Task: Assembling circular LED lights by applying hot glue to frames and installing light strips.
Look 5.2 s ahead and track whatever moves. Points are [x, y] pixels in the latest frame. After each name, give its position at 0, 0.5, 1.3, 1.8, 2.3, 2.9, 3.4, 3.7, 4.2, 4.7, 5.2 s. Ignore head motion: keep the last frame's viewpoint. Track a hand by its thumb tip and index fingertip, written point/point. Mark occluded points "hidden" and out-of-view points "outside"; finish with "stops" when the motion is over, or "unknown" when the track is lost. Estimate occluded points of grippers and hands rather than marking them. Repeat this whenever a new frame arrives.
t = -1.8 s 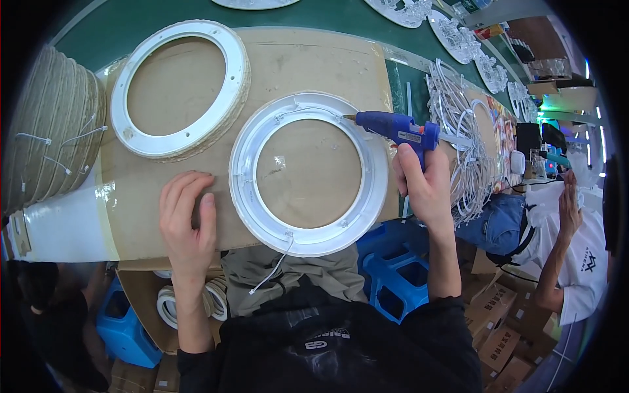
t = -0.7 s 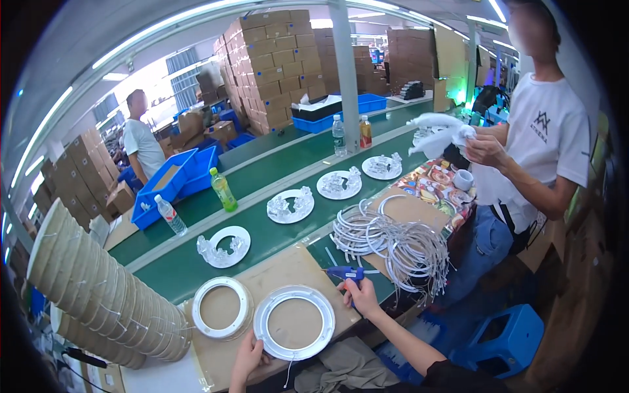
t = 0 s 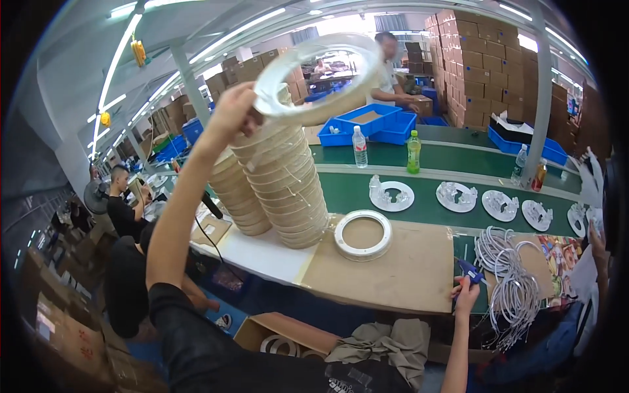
white ring lamp frame: [318, 77] [253, 91] [271, 90] stops
left hand: [255, 92]/[267, 90] [217, 99]/[220, 107] [259, 154]/[267, 152] [417, 260]/[421, 258] [412, 265]/[413, 267] stops
right hand: [469, 276]/[460, 280] [470, 275]/[464, 282] [465, 278]/[456, 282] [463, 279]/[455, 283] [460, 283]/[453, 284] stops

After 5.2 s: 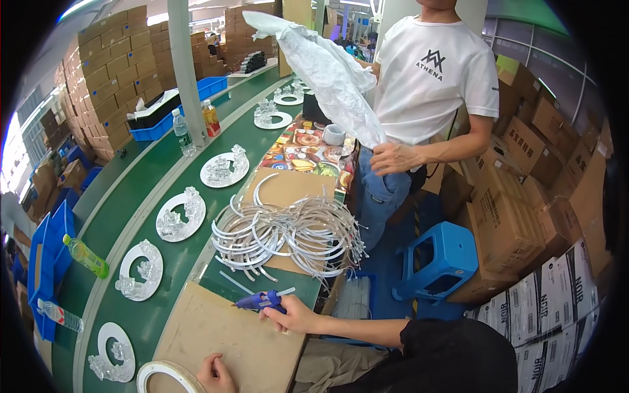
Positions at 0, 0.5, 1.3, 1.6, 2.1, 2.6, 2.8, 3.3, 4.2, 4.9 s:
white ring lamp frame: [169, 381] [169, 381] [169, 381] [169, 381] [169, 381] [169, 381] outside outside [212, 392] outside
blue hot glue gun: [261, 302] [262, 303] [262, 305] [262, 306] [238, 303] [252, 314] stops
left hand: [217, 360]/[220, 357] [219, 360]/[219, 354] [215, 361]/[219, 359] [217, 362]/[219, 357] [223, 365]/[227, 363] [218, 367]/[206, 359] outside outside outside outside
right hand: [265, 312]/[261, 313] [267, 313]/[258, 304] [267, 315]/[256, 301] [268, 315]/[257, 302] [244, 304]/[241, 311] [271, 314]/[271, 308] [278, 316]/[272, 305] [298, 338]/[284, 334] [305, 345]/[290, 343] [300, 354]/[286, 352]

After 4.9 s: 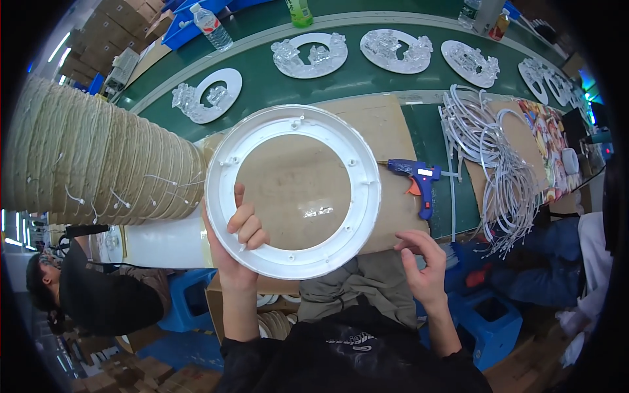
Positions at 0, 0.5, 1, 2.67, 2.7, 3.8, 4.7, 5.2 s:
white ring lamp frame: [293, 191] [293, 191] [292, 194] [322, 202] [321, 202] [310, 198] [316, 197] [318, 196]
left hand: [206, 201]/[238, 181] [206, 201]/[238, 182] [208, 205]/[239, 184] [353, 265]/[357, 259] [344, 258]/[348, 252] [264, 214]/[263, 191] [268, 206]/[270, 187] [269, 204]/[271, 186]
right hand: [407, 251]/[402, 235] [402, 251]/[396, 235] [399, 254]/[393, 239] [378, 205]/[379, 186] [373, 213]/[377, 190] [372, 200]/[368, 184] [495, 132]/[496, 128] [524, 123]/[524, 122]

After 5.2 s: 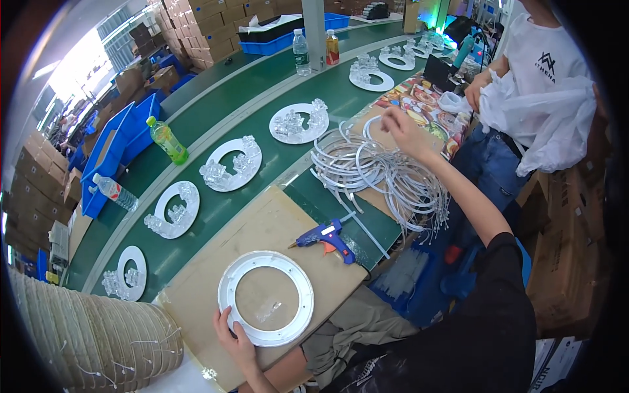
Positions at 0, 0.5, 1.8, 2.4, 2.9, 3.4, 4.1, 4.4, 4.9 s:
white LED light strip with wire: [371, 123] [371, 77] [411, 43] [347, 123] [332, 307] [322, 273] [316, 324] [314, 343] [285, 340]
right hand: [382, 122]/[383, 121] [401, 80]/[398, 84] [432, 21]/[426, 22] [398, 88]/[382, 85] [282, 278]/[243, 265] [296, 249]/[279, 246] [326, 290]/[319, 283] [350, 326]/[337, 319] [339, 328]/[335, 322]

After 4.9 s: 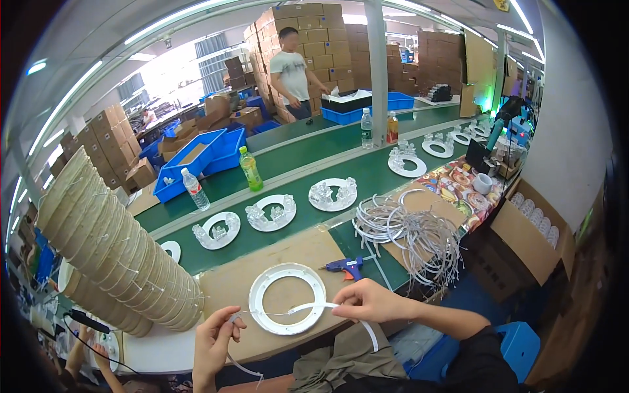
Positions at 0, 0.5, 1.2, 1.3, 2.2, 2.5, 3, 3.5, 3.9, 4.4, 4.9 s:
white LED light strip with wire: [295, 309] [317, 302] [299, 296] [300, 297] [305, 300] [303, 303] [320, 300] [311, 294] [311, 292] [302, 302] [292, 306]
left hand: [232, 322]/[239, 310] [252, 318]/[251, 313] [235, 307]/[239, 307] [239, 305]/[244, 305] [234, 313]/[242, 317] [242, 320]/[246, 315] [273, 325]/[274, 324] [280, 318]/[279, 311] [277, 317]/[276, 310] [270, 311]/[269, 300] [259, 309]/[260, 301]
right hand: [336, 315]/[334, 315] [356, 301]/[353, 301] [319, 308]/[315, 302] [320, 309]/[315, 303] [320, 315]/[317, 309] [332, 315]/[330, 307] [370, 306]/[364, 302] [357, 308]/[352, 303] [353, 313]/[348, 307] [344, 323]/[338, 317] [333, 331]/[327, 326]

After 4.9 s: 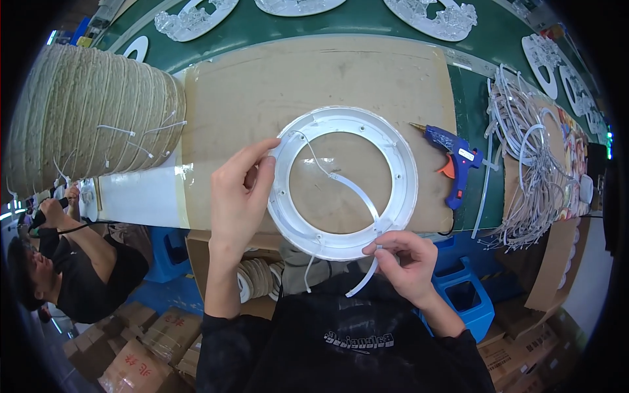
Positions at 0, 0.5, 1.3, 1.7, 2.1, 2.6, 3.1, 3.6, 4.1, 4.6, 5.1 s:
white ring lamp frame: [341, 183] [341, 183] [342, 183] [343, 182] [341, 182] [341, 182] [342, 181] [342, 182] [339, 179] [352, 174] [353, 164]
white LED light strip with wire: [334, 176] [344, 170] [350, 162] [361, 148] [369, 126] [367, 127] [368, 126] [367, 127] [364, 124] [359, 127] [359, 114]
left hand: [271, 160]/[276, 142] [279, 164]/[283, 146] [285, 181]/[295, 157] [299, 218]/[306, 163] [301, 232]/[312, 167] unknown
right hand: [378, 251]/[375, 239] [386, 248]/[385, 235] [394, 236]/[390, 225] [411, 221]/[405, 208] [409, 194]/[405, 178] [406, 192]/[399, 178] [402, 192]/[400, 180] [401, 205]/[401, 190] [394, 234]/[394, 217] [403, 214]/[398, 199] [413, 192]/[405, 185]

